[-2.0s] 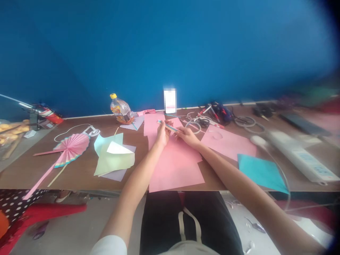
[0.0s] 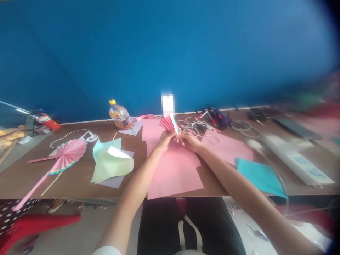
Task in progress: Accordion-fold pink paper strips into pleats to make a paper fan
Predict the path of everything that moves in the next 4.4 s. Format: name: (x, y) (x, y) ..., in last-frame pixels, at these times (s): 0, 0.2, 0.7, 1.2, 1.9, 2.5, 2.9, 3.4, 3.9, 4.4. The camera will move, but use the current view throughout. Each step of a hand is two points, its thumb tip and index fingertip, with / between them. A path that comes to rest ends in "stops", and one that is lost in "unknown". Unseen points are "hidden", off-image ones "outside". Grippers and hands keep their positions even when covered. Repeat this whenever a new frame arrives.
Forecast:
white pen with red cap: (212, 118) (212, 118) (212, 118) (212, 118) (214, 111) (215, 105) (194, 97) (192, 110) (189, 113) (191, 116)
left hand: (176, 131)/(179, 131) (175, 129)/(177, 131) (171, 128)/(173, 129) (176, 130)/(176, 129) (167, 127)/(175, 131) (169, 128)/(172, 132) (170, 126)/(170, 131) (173, 128)/(173, 129) (169, 127)/(173, 130) (173, 129)/(175, 130)
right hand: (180, 134)/(180, 138) (180, 130)/(178, 138) (187, 124)/(177, 136) (180, 133)/(177, 136) (213, 124)/(213, 120) (213, 111)/(214, 110) (197, 114)/(196, 111) (176, 119)/(180, 118) (169, 118)/(175, 118) (169, 117)/(176, 117)

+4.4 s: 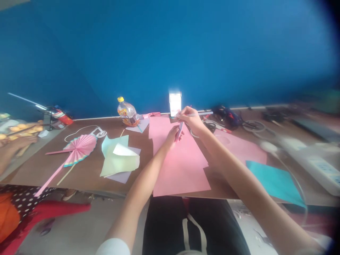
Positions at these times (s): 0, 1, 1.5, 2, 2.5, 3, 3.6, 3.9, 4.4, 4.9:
pleated pink paper strip: (180, 130) (179, 129) (179, 130) (176, 125) (175, 125) (176, 125) (176, 125) (175, 125) (179, 122) (181, 122)
white pen with red cap: (201, 114) (200, 116) (199, 115) (197, 114) (192, 116) (190, 117) (190, 117) (192, 116) (196, 116) (201, 115)
left hand: (179, 127)/(181, 128) (180, 125)/(180, 132) (181, 127)/(180, 129) (174, 124)/(177, 128) (171, 122)/(177, 127) (172, 122)/(178, 127) (176, 127)/(177, 130) stops
right hand: (177, 115)/(184, 115) (177, 115)/(183, 116) (176, 119)/(181, 119) (179, 121)/(183, 120) (178, 128)/(182, 125) (179, 131)/(177, 128) (179, 131)/(180, 128) (179, 129)/(183, 126) (183, 124)/(185, 125) (187, 126)/(186, 123)

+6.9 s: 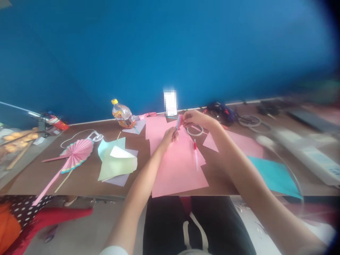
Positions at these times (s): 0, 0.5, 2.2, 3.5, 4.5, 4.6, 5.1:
black-handled scissors: (204, 123) (204, 123) (207, 135) (194, 137) stops
right hand: (183, 122)/(185, 120) (209, 107)/(210, 104) (209, 140)/(206, 136) (200, 141)/(198, 141) (201, 136)/(203, 138) (201, 137)/(204, 138) (198, 139)/(196, 137)

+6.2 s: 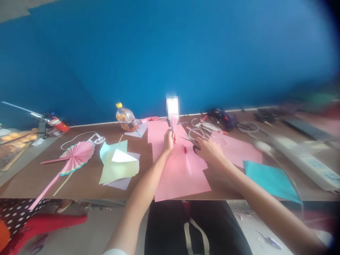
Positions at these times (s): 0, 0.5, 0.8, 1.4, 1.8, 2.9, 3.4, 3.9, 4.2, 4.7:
pleated pink paper strip: (173, 125) (173, 127) (173, 126) (176, 127) (176, 127) (170, 127) (169, 127) (165, 127) stops
black-handled scissors: (193, 145) (205, 147) (194, 153) (191, 147) (191, 147) (192, 149) (191, 146) (189, 148) (207, 121) (194, 140)
left hand: (172, 131)/(173, 136) (172, 130)/(172, 137) (173, 131)/(173, 137) (174, 131)/(175, 136) (173, 130)/(174, 137) (170, 130)/(170, 136) (169, 131)/(169, 137) (166, 131)/(166, 136) stops
right hand: (197, 147)/(195, 143) (201, 151)/(201, 148) (194, 148)/(192, 154) (191, 143)/(189, 147) (190, 145)/(187, 147) (189, 147)/(187, 148) (190, 151)/(191, 148) (191, 152)/(190, 143) (209, 127)/(207, 121) (190, 138)/(190, 141)

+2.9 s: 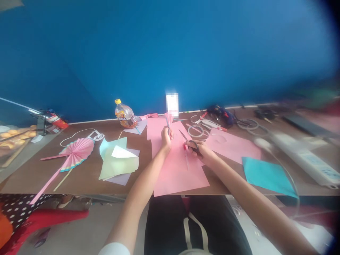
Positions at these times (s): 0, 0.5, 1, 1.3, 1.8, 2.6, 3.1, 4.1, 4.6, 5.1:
black-handled scissors: (191, 145) (191, 142) (188, 144) (207, 118) (193, 135) (179, 146) (178, 145) (205, 127) (203, 127) (198, 128)
right hand: (188, 143)/(186, 144) (189, 147)/(190, 144) (190, 148)/(190, 139) (208, 124)/(207, 117) (189, 134)/(189, 137) (177, 147)/(177, 148) (176, 146)/(175, 147) (204, 123)/(200, 126) (203, 124)/(198, 126) (199, 132)/(200, 126)

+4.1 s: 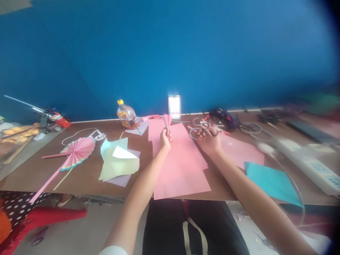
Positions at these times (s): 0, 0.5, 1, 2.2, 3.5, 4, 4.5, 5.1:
pleated pink paper strip: (167, 123) (168, 124) (169, 124) (184, 127) (191, 128) (190, 128) (194, 129) (195, 131)
black-handled scissors: (208, 130) (206, 131) (201, 131) (209, 130) stops
left hand: (167, 128)/(168, 133) (168, 128)/(168, 133) (169, 128)/(169, 133) (180, 131)/(181, 137) (187, 135)/(188, 134) (186, 135)/(187, 134) (190, 136)/(190, 135) (193, 139)/(193, 138)
right hand: (207, 126)/(202, 129) (205, 127)/(200, 128) (201, 135)/(202, 129) (185, 141)/(184, 142) (199, 133)/(198, 134) (192, 137)/(191, 141) (193, 135)/(191, 134) (193, 136)/(193, 136)

